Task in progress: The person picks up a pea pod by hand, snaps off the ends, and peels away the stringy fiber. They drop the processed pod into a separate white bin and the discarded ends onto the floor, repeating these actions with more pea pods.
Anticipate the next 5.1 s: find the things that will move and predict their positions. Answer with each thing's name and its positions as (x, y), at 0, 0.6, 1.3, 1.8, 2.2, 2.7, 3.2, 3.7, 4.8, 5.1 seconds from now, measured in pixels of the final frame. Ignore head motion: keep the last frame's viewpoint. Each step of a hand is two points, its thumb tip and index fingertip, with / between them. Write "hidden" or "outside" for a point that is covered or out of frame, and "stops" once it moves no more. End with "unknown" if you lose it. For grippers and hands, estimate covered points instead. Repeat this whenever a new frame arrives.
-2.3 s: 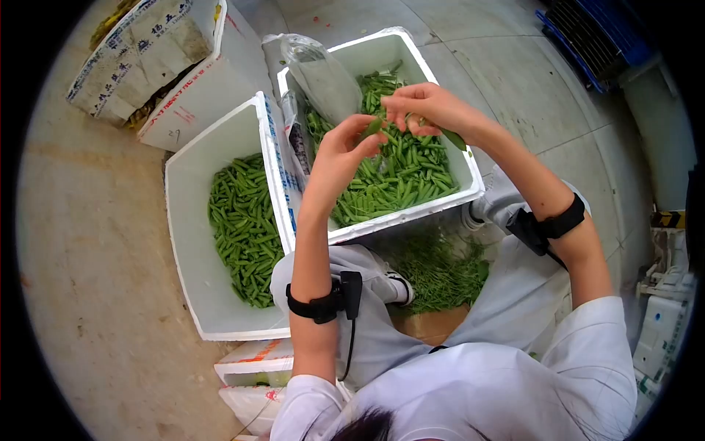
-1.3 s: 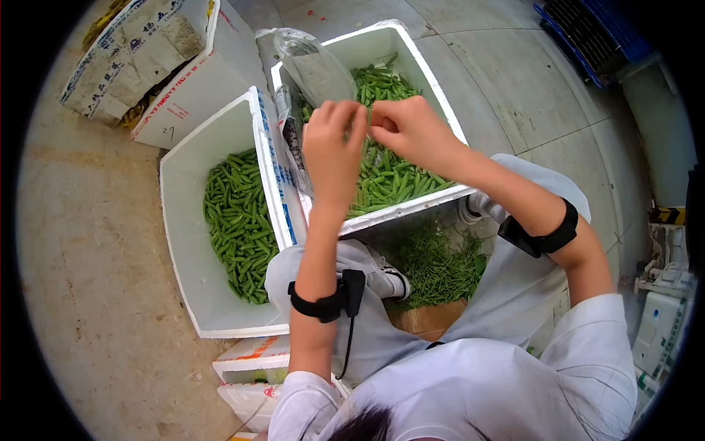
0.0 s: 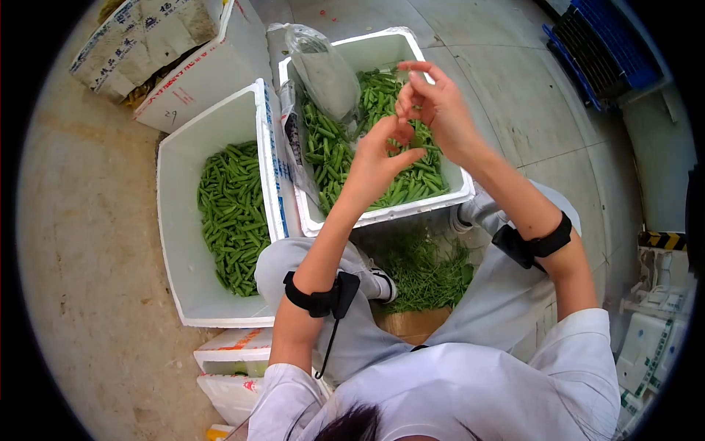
green pea pod: (403, 121) (403, 135) (381, 137) (386, 150) (170, 166) hidden hidden hidden hidden hidden
green pea pod: hidden hidden hidden hidden hidden hidden hidden (409, 153) (372, 129) (369, 143)
left hand: (424, 148)/(410, 134) (413, 143)/(401, 136) (393, 133)/(384, 124) (379, 132)/(389, 141) (152, 181)/(149, 132) (246, 100)/(271, 79) (261, 97)/(275, 84) (318, 90)/(333, 86) (379, 118)/(384, 127) (379, 117)/(387, 128)
right hand: (414, 71)/(402, 73) (411, 123)/(423, 133) (403, 130)/(409, 132) (409, 132)/(404, 149) (415, 251)/(398, 244) (432, 277)/(410, 268) (418, 181)/(424, 179) (405, 146)/(412, 151) (394, 116)/(389, 106) (394, 126)/(395, 124)

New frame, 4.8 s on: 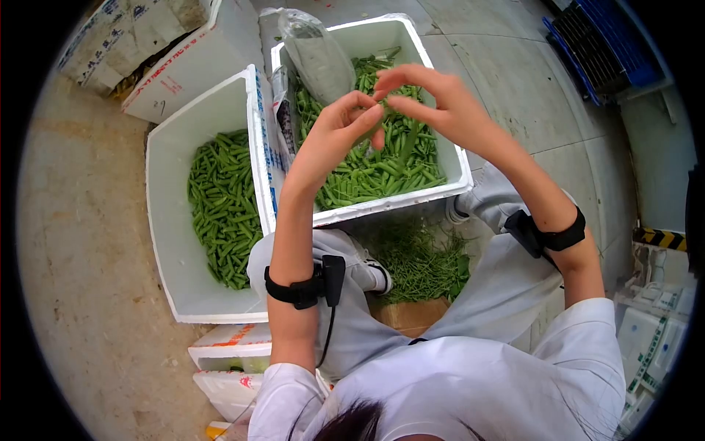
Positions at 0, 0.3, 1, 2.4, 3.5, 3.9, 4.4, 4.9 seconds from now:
green pea pod: (372, 117) (369, 132) (382, 131) (373, 111) (375, 119) (360, 113) (370, 123) (365, 124)
green pea pod: (410, 141) (418, 145) (429, 158) (430, 152) (417, 106) (404, 105) (395, 117) (398, 132)
left hand: (381, 106)/(385, 115) (381, 105)/(389, 117) (384, 125)/(380, 122) (363, 97)/(384, 109) (404, 118)/(390, 107) (388, 109)/(393, 106) (401, 127)/(403, 132) (396, 126)/(392, 133)
right hand: (397, 104)/(392, 93) (397, 115)/(398, 112) (402, 131)/(403, 131) (395, 111)/(396, 128) (420, 59)/(404, 73) (411, 66)/(405, 87) (402, 112)/(407, 117) (410, 135)/(422, 133)

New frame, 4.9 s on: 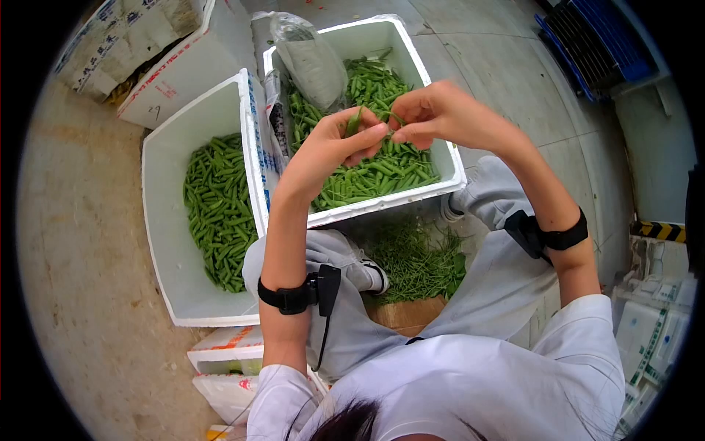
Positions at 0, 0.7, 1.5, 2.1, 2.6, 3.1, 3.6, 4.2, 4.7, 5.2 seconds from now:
green pea pod: (354, 122) (357, 116) (305, 157) hidden hidden hidden hidden hidden hidden hidden
green pea pod: (387, 130) (370, 112) (315, 119) hidden hidden hidden hidden hidden hidden hidden
green pea pod: hidden hidden hidden hidden hidden hidden (347, 111) (367, 141) (372, 132) (367, 130)
left hand: (385, 124)/(381, 130) (377, 112)/(370, 114) (295, 98)/(307, 104) (170, 120)/(195, 145) (307, 98)/(314, 126) (324, 96)/(323, 126) (335, 97)/(328, 92) (371, 121)/(378, 134) (374, 128)/(373, 136) (365, 128)/(359, 131)
right hand: (398, 132)/(410, 130) (382, 116)/(400, 120) (392, 115)/(387, 132) (377, 217)/(366, 212) (390, 182)/(382, 166) (382, 165)/(388, 164) (348, 93)/(348, 97) (390, 103)/(396, 117) (385, 124)/(392, 135) (372, 125)/(385, 132)

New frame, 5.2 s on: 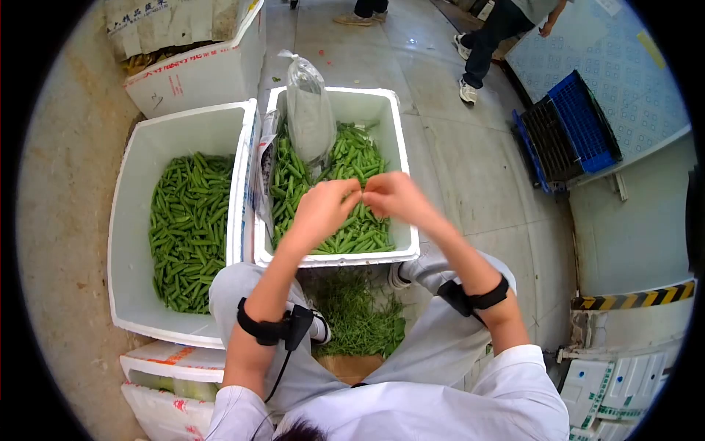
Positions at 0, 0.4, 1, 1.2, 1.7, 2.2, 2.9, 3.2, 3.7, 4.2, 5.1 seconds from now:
green pea pod: hidden hidden hidden hidden (366, 203) (349, 176) (376, 200) (373, 222) (359, 197) (366, 202) (360, 179)
left hand: (359, 192)/(352, 193) (343, 161)/(361, 165) (265, 127)/(267, 139) (280, 130)/(285, 143) (327, 154)/(329, 160) (343, 162)/(340, 163) (371, 200)/(374, 202) (371, 220)/(369, 223) (363, 198)/(354, 193) (367, 203)/(362, 198) (365, 168)/(375, 177)
right hand: (365, 192)/(373, 199) (396, 169)/(385, 179) (356, 225)/(356, 225) (381, 208)/(381, 208) (364, 202)/(365, 198) (341, 197)/(338, 187) (387, 188)/(385, 198) (386, 215)/(387, 222) (363, 198)/(369, 198) (369, 197)/(375, 217) (396, 161)/(394, 180)

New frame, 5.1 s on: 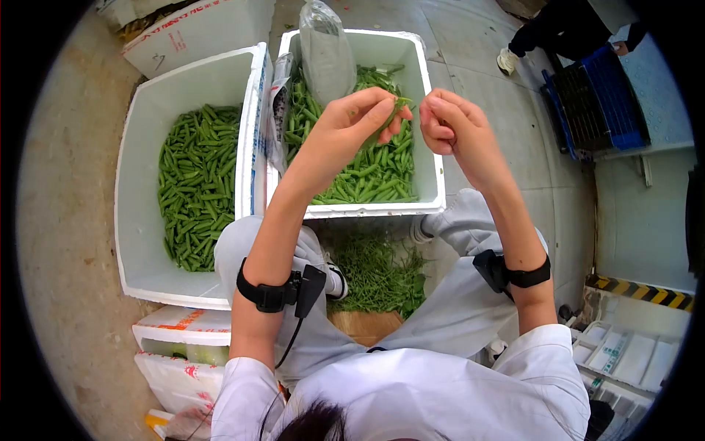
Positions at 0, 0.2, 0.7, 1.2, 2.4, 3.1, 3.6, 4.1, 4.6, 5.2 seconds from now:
green pea pod: (388, 116) (404, 121) (392, 153) (390, 142) (401, 155) (398, 142) (377, 116) hidden hidden hidden
green pea pod: hidden hidden hidden hidden hidden hidden hidden hidden (402, 129) (374, 85)
left hand: (395, 102)/(407, 115) (404, 122)/(404, 135) (405, 137)/(407, 159) (397, 120)/(405, 145) (397, 133)/(408, 175) (399, 142)/(388, 152) (385, 89)/(398, 99) (212, 60)/(222, 54) (344, 91)/(331, 118) (329, 68)/(335, 90)
right hand: (433, 96)/(429, 119) (406, 114)/(416, 124) (417, 127)/(427, 156) (423, 109)/(425, 130) (439, 120)/(435, 152) (394, 145)/(411, 145) (473, 81)/(482, 124) (380, 267)/(362, 259) (403, 133)/(401, 125) (385, 78)/(386, 81)

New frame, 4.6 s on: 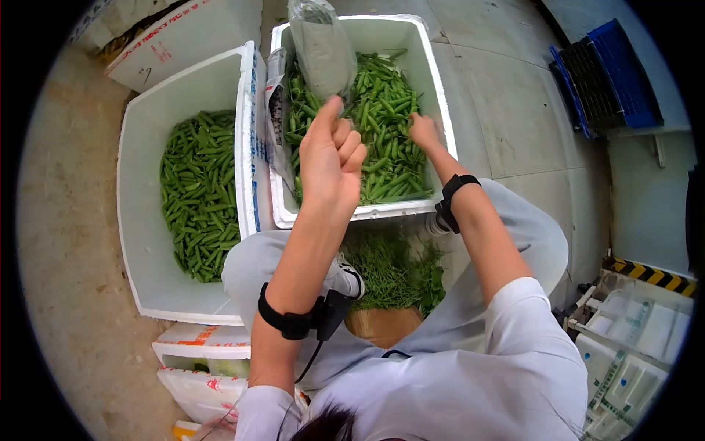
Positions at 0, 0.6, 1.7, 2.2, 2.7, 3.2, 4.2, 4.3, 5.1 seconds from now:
green pea pod: (411, 119) (376, 79) (401, 149) (411, 207) (414, 250) hidden hidden hidden hidden
green pea pod: hidden hidden hidden hidden hidden hidden (371, 140) (387, 146) (383, 148)
left hand: (340, 97)/(328, 131) (318, 73)/(329, 99) (399, 144)/(398, 140) (413, 188)/(399, 194) (406, 201)/(410, 246) (120, 167)/(134, 96) (369, 126)/(364, 117) (383, 132)/(374, 128) unknown
right hand: (412, 123)/(410, 114) (388, 71)/(390, 73) (398, 152)/(408, 159) (417, 227)/(433, 245) (518, 247)/(503, 271) (388, 199)/(386, 201) (373, 154)/(376, 127) (387, 155)/(390, 136) (406, 155)/(409, 164)

